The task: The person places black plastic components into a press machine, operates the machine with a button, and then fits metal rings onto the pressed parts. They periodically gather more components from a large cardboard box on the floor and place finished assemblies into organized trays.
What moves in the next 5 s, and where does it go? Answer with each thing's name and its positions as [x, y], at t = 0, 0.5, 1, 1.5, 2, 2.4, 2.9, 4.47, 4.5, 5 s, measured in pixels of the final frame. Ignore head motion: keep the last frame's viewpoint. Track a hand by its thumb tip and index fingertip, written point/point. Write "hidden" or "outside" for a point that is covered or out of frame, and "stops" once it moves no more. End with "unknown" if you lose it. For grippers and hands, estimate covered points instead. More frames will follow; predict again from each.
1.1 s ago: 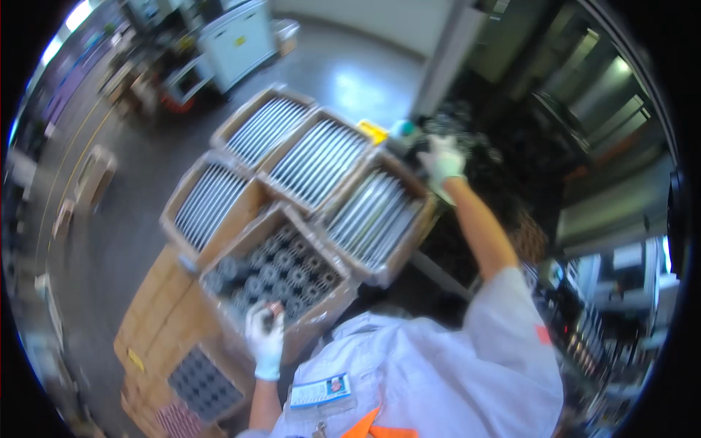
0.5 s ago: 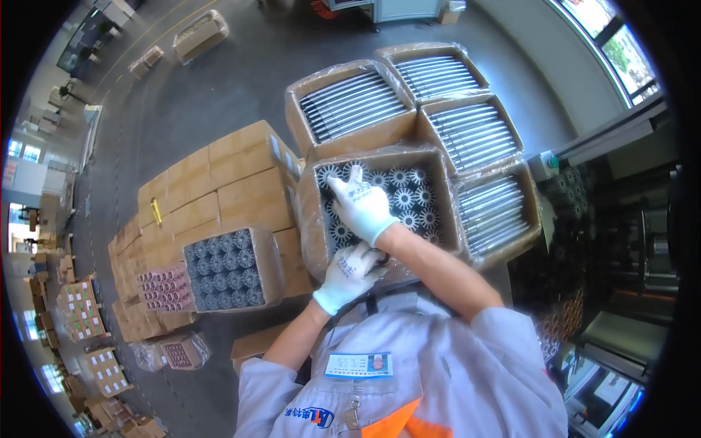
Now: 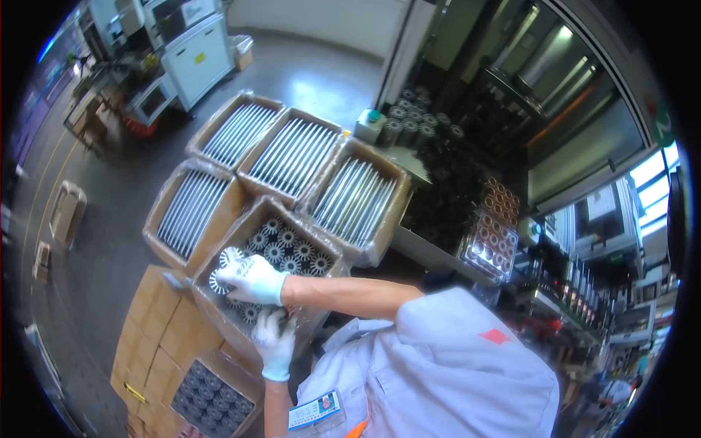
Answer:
copper commutator ring: hidden [308, 281] [372, 269] [419, 211] [420, 197] [436, 168] [465, 145] hidden hidden [468, 138]
slotted steel rotor core: [221, 281] [366, 152] [410, 138] [410, 138] [410, 138] [410, 138] hidden hidden hidden hidden
slotted steel rotor core: [232, 260] [375, 138] [396, 146] [424, 147] stops
assembled rotor with shaft: hidden hidden [487, 123] [487, 123] [485, 122] [482, 120] [499, 130] [555, 260] [555, 261] hidden
left hand: [292, 319]/[284, 315] [315, 293]/[308, 289] [374, 278]/[368, 271] [424, 214]/[421, 210] [421, 196]/[420, 196] [439, 167]/[432, 166] [466, 143]/[463, 141] [457, 133]/[460, 125] [457, 133]/[461, 126] [454, 126]/[455, 112]
right hand: [232, 293]/[221, 282] [357, 166]/[359, 152] [400, 155]/[399, 149] [456, 145]/[460, 131] [473, 123]/[489, 121] [470, 122]/[480, 123] [486, 131]/[482, 133] [541, 267]/[554, 269] [540, 267]/[554, 269] [531, 251]/[535, 247]

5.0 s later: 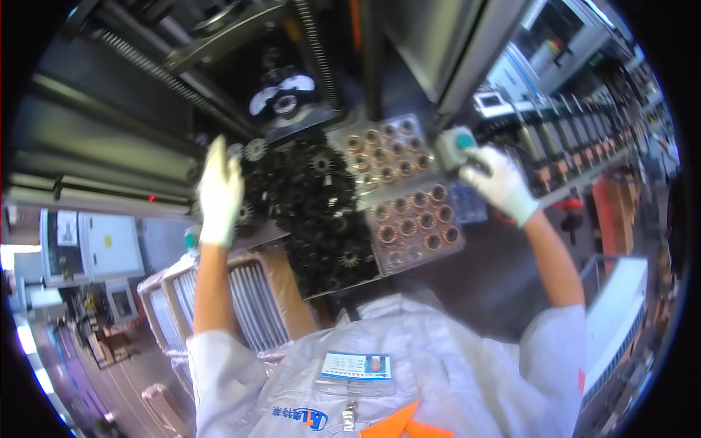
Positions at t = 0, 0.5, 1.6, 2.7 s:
slotted steel rotor core: hidden hidden [214, 255] [236, 72]
black plastic spoked end cap: hidden [291, 186] [244, 83] [254, 96]
left hand: [231, 159]/[219, 140] [229, 236]/[214, 215] [228, 271]/[210, 267] [241, 76]/[229, 68]
right hand: [464, 174]/[468, 155] [293, 199]/[288, 188] [253, 78]/[239, 69] [319, 190]/[311, 183]

